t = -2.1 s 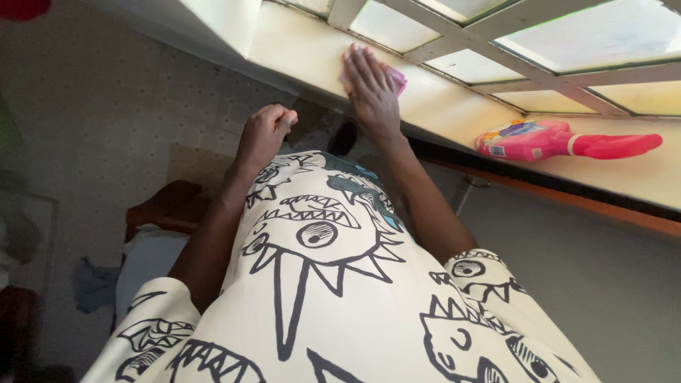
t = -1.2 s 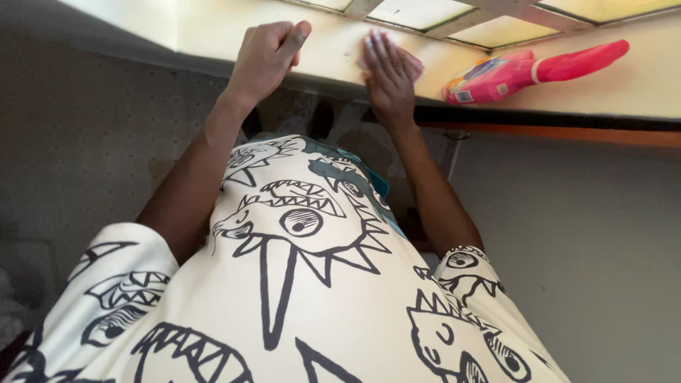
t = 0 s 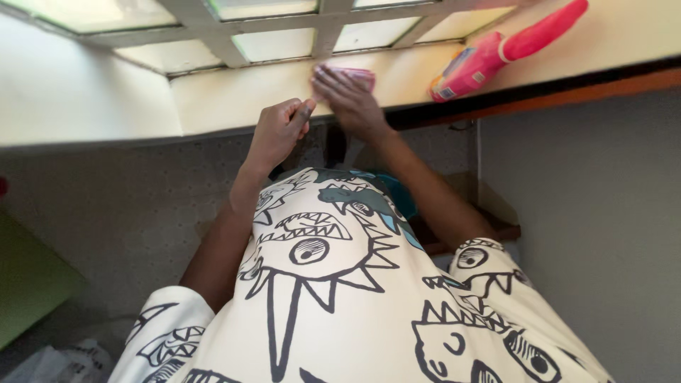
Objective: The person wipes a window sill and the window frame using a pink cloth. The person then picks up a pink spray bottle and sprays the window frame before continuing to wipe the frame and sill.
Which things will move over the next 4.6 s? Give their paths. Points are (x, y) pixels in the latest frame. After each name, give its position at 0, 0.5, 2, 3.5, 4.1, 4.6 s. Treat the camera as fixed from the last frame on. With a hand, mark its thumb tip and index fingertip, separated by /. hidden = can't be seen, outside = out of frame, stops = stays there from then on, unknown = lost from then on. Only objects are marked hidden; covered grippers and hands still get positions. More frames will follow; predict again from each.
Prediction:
pink cloth: (353, 80) (342, 80) (394, 92) (371, 83) (409, 80) (359, 71)
pink spray bottle: (492, 56) (492, 56) (276, 124) (327, 124) (353, 109) (326, 90)
left hand: (312, 102)/(302, 130) (318, 110)/(307, 133) (301, 127)/(288, 109) (342, 134)/(332, 114) (374, 123)/(359, 110) (350, 101)/(336, 93)
right hand: (331, 95)/(313, 74) (309, 100)/(299, 72) (365, 96)/(368, 68) (366, 102)/(374, 77) (401, 92)/(418, 69) (356, 89)/(367, 62)

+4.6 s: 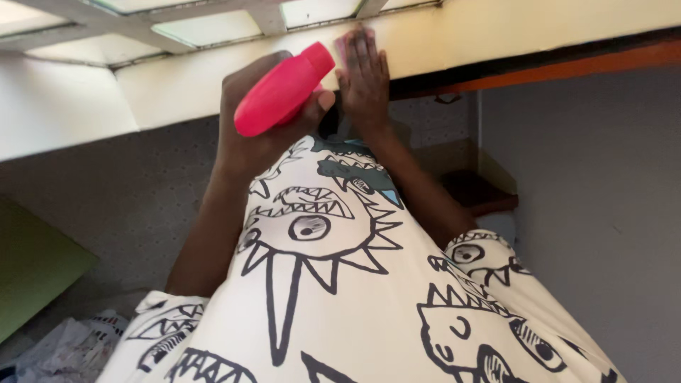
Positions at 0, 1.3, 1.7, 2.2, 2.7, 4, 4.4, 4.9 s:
pink cloth: (347, 47) (343, 36) (429, 24) (446, 23) outside hidden outside (418, 13)
pink spray bottle: (287, 90) (279, 91) (268, 109) (281, 115) (289, 118) (288, 119) (289, 122) (296, 125)
left hand: (324, 95)/(307, 87) (320, 100)/(298, 94) (315, 116)/(290, 110) (327, 122)/(306, 112) (333, 129)/(316, 116) (331, 131)/(308, 120) (335, 133)/(310, 124) (342, 137)/(319, 122)
right hand: (346, 68)/(355, 36) (342, 65)/(337, 38) (424, 44)/(441, 18) (439, 59)/(441, 35) (467, 19)/outside outside (452, 12)/outside (418, 27)/(424, 8)

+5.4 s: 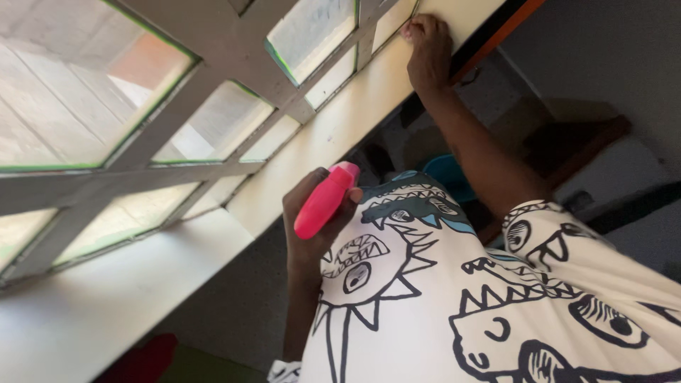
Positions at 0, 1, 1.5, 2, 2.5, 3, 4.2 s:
pink cloth: (409, 30) hidden hidden outside outside (396, 4) outside
pink spray bottle: (327, 199) (336, 201) (342, 206) (354, 212) (335, 205) (324, 202) (328, 204)
left hand: (362, 187)/(345, 185) (367, 198)/(353, 189) (376, 205)/(364, 195) (383, 216)/(367, 202) (371, 200)/(357, 188) (359, 196)/(343, 194) (362, 199)/(346, 193)
right hand: (412, 32)/(408, 27) (438, 30)/(436, 2) (455, 3)/outside outside outside (407, 12)/outside outside

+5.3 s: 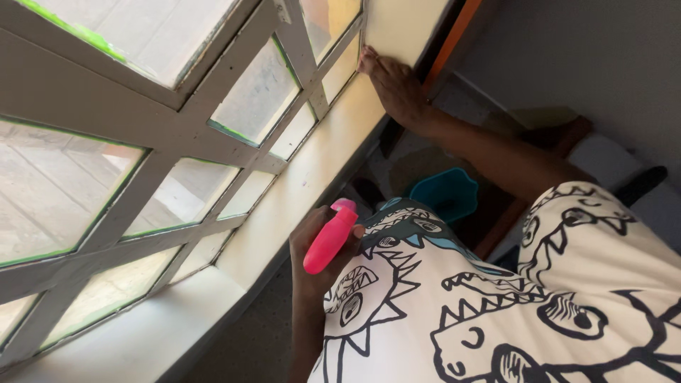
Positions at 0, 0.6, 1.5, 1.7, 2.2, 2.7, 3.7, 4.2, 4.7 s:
pink cloth: (366, 61) (372, 59) (370, 44) (370, 40) hidden hidden (379, 62) (378, 79) (367, 79)
pink spray bottle: (331, 236) (332, 239) (329, 231) (325, 227) (327, 222) (330, 219) (333, 224) (337, 223) (339, 223)
left hand: (365, 229)/(345, 229) (364, 227)/(346, 227) (362, 218)/(344, 218) (357, 215)/(343, 214) (355, 209)/(344, 208) (360, 207)/(346, 207) (363, 215)/(348, 211) (366, 218)/(349, 214) (367, 219)/(350, 217)
right hand: (379, 81)/(364, 57) (384, 74)/(373, 56) (422, 20)/outside (380, 58)/(367, 40) (401, 22)/(392, 4) (413, 26)/(400, 8) (384, 78)/(376, 63) (380, 90)/(375, 74) (368, 87)/(358, 74)

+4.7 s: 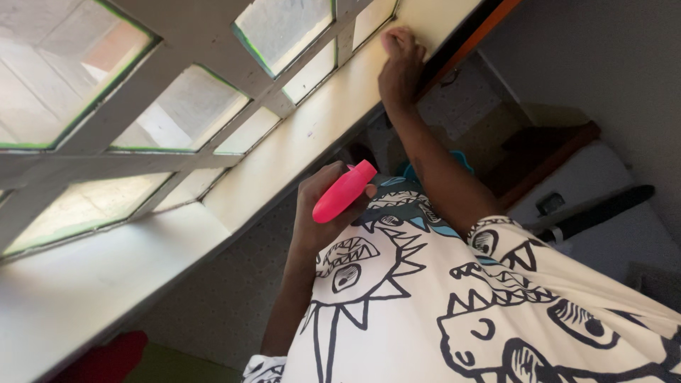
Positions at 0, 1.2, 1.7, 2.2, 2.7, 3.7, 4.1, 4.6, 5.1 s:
pink cloth: (392, 40) (352, 75) (351, 64) (355, 73) (361, 65) (349, 67) (364, 56) (377, 27) (380, 15)
right hand: (390, 50)/(384, 33) (357, 48)/(357, 48) (354, 46)/(360, 42) (359, 40)/(364, 44) (368, 38)/(370, 39) (357, 29)/(363, 30) (371, 21)/(376, 18) outside outside

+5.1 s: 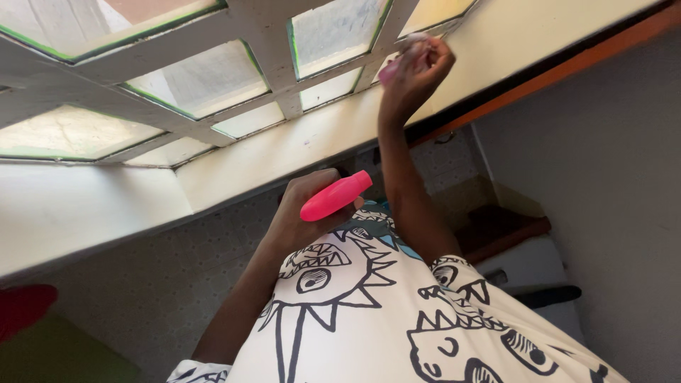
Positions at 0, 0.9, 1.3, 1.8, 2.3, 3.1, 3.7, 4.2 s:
pink cloth: (396, 66) (395, 71) (392, 71) (373, 76) (358, 66) (398, 10) (391, 62) (389, 62)
pink spray bottle: (335, 196) (338, 199) (338, 198) (337, 199) (337, 197) (332, 203) (328, 208) (327, 206)
right hand: (420, 47)/(429, 44) (426, 47)/(431, 50) (389, 65)/(410, 60) (373, 72)/(391, 53) (352, 78)/(369, 48) (361, 58)/(380, 28) (373, 76)/(407, 54) (384, 68)/(420, 49)

